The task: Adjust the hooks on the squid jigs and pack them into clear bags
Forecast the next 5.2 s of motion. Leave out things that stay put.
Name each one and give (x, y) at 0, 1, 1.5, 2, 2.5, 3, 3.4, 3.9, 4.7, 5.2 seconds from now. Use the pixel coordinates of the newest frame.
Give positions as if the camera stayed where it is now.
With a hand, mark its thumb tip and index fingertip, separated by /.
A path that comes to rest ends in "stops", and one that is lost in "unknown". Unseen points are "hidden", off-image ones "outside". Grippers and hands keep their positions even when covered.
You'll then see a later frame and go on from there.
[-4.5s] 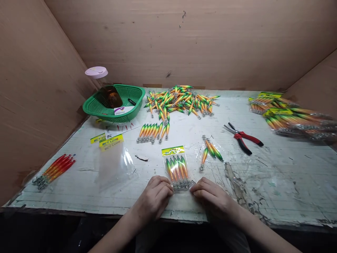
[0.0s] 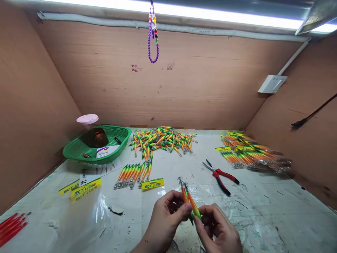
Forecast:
clear bag with yellow header: (154, 200) (154, 200) (154, 200) (154, 200) (155, 205) (133, 186) (140, 175) (145, 179) (150, 184) (147, 189)
green and orange squid jig: (186, 200) (188, 198) (186, 196) (175, 191) (178, 194) (173, 187) (181, 186) (167, 194) (153, 188) (148, 195)
green and orange squid jig: (193, 204) (194, 200) (194, 197) (198, 189) (190, 193) (181, 190) stops
left hand: (196, 205)/(189, 205) (197, 200)/(191, 202) (195, 199)/(189, 200) (177, 193)/(174, 190) (149, 212)/(143, 216) (138, 193)/(134, 186) (146, 173)/(144, 171) (149, 178)/(145, 175) (147, 178)/(160, 178) (150, 181)/(161, 178)
right hand: (194, 217)/(195, 219) (197, 215)/(191, 214) (196, 213)/(192, 211) (198, 199)/(197, 202) (194, 193)/(190, 196) (178, 182)/(178, 187) (192, 197)/(189, 198) (179, 209)/(176, 204) (165, 198)/(158, 189) (162, 205)/(156, 199)

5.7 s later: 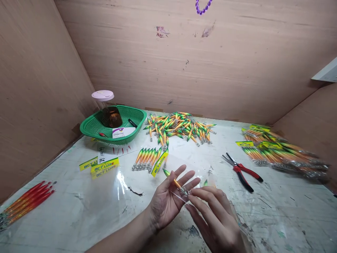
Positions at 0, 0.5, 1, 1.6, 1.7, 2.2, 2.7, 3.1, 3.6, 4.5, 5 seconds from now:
green and orange squid jig: (175, 183) (177, 181) (176, 182) (173, 180) (173, 181) (173, 180) (177, 178) (171, 184) (168, 180) (174, 185) (169, 183)
green and orange squid jig: (205, 183) (205, 183) (205, 183) (205, 183) (205, 183) (205, 183) (205, 183) (205, 183) (205, 186) (182, 175) (173, 181)
left hand: (174, 169)/(184, 167) (174, 170)/(182, 166) (172, 169)/(181, 164) (169, 169)/(183, 164) (171, 168)/(181, 163) (173, 170)/(182, 164) (172, 171)/(175, 168) (175, 171)/(179, 166) (168, 166)/(174, 162) (176, 169)/(185, 169) (171, 168)/(178, 165)
right hand: (196, 207)/(191, 201) (202, 209)/(197, 212) (202, 202)/(193, 191) (192, 197)/(182, 183) (191, 197)/(183, 184) (191, 196)/(187, 186) (194, 192)/(188, 183) (192, 197)/(184, 189) (205, 205)/(198, 201) (203, 206)/(191, 192) (222, 200)/(214, 192)

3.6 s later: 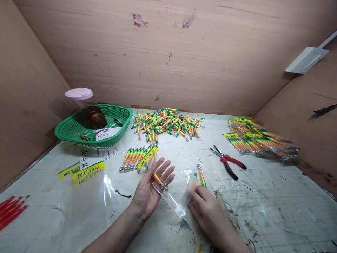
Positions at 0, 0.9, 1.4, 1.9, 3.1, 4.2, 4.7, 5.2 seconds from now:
clear bag with yellow header: (161, 180) (167, 178) (163, 182) (165, 182) (165, 181) (133, 160) (127, 161) (124, 165)
green and orange squid jig: (156, 179) (162, 184) (157, 182) (159, 182) (158, 184) (129, 163) (122, 164) (118, 170)
green and orange squid jig: (194, 180) (167, 173) (160, 179) (163, 180) (161, 180) (130, 159) (123, 159) (120, 165)
green and orange squid jig: (202, 178) (202, 178) (202, 178) (200, 178) (170, 199) (131, 154) (124, 155) (121, 161)
green and orange squid jig: hidden hidden hidden hidden hidden hidden (162, 164) (166, 170)
left hand: (156, 165)/(162, 160) (163, 167)/(173, 166) (160, 166)/(166, 162) (161, 167)/(169, 164) (162, 167)/(168, 164) (129, 150)/(133, 141) (120, 148)/(125, 139) (119, 155)/(123, 146)
right hand: (193, 199)/(187, 196) (190, 201)/(178, 189) (210, 192)/(203, 185) (207, 172)/(195, 169) (192, 214)/(181, 209) (169, 165)/(169, 166) (160, 161)/(161, 157) (168, 168)/(164, 174)

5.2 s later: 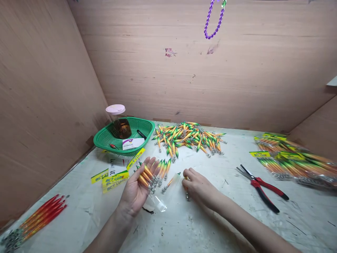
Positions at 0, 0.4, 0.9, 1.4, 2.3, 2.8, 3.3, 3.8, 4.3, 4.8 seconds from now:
clear bag with yellow header: (148, 176) (156, 182) (156, 183) (160, 186) (149, 179) (151, 179) (159, 186) (164, 189) (167, 191) (172, 196)
green and orange squid jig: (143, 181) (151, 187) (152, 188) (154, 191) (145, 185) (146, 184) (154, 194) (159, 199) (161, 202) (167, 210)
green and orange squid jig: (146, 176) (154, 183) (155, 184) (158, 186) (147, 180) (149, 180) (157, 189) (163, 194) (165, 197) (171, 204)
green and orange squid jig: (150, 173) (157, 179) (158, 180) (161, 183) (149, 176) (151, 176) (160, 184) (166, 190) (169, 193) (174, 200)
green and orange squid jig: (187, 187) (181, 180) (180, 180) (182, 208) (151, 171) (154, 172) (162, 178) (168, 184) (171, 188) (177, 195)
green and orange squid jig: (171, 182) (171, 182) (171, 182) (171, 182) (171, 182) (169, 177) (179, 206) (171, 187) (174, 187) (179, 191)
left hand: (145, 166)/(148, 157) (153, 170)/(155, 163) (154, 171)/(157, 163) (157, 172)/(160, 166) (143, 166)/(147, 159) (148, 167)/(153, 160) (160, 175)/(162, 168) (165, 179)/(167, 169) (168, 183)/(174, 178) (175, 189)/(182, 185)
right hand: (190, 184)/(186, 191) (190, 200)/(184, 192) (183, 197)/(177, 196) (200, 240)/(188, 238) (184, 177)/(183, 179) (176, 192)/(173, 194) (192, 241)/(190, 232) (185, 210)/(182, 209) (190, 205)/(190, 214) (185, 227)/(189, 223)

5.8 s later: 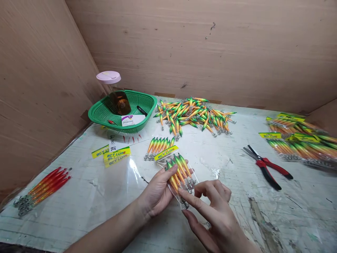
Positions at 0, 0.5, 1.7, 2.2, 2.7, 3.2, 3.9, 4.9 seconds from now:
clear bag with yellow header: (178, 175) (178, 173) (179, 173) (177, 173) (177, 173) (179, 173) (183, 177) (202, 185)
green and orange squid jig: (174, 182) (174, 179) (176, 183) (174, 180) (175, 180) (177, 180) (178, 183) (196, 188)
green and orange squid jig: (177, 178) (177, 176) (178, 177) (177, 177) (178, 177) (180, 178) (181, 181) (200, 187)
green and orange squid jig: (181, 174) (181, 172) (182, 173) (181, 174) (181, 174) (183, 174) (185, 179) (204, 186)
green and orange squid jig: (184, 170) (184, 169) (184, 168) (183, 169) (185, 170) (186, 171) (189, 176) (208, 184)
green and orange squid jig: (187, 168) (187, 166) (188, 165) (188, 166) (188, 167) (190, 167) (193, 173) (214, 183)
left hand: (179, 164)/(185, 161) (177, 163)/(185, 161) (177, 165)/(186, 163) (174, 163)/(185, 160) (176, 164)/(184, 161) (177, 165)/(187, 165) (182, 169)/(193, 170) (211, 198)/(196, 217)
right hand: (191, 205)/(180, 190) (194, 202)/(182, 193) (196, 205)/(195, 207) (194, 203)/(190, 198) (194, 205)/(186, 190) (194, 201)/(190, 191) (195, 204)/(192, 202) (212, 205)/(215, 216)

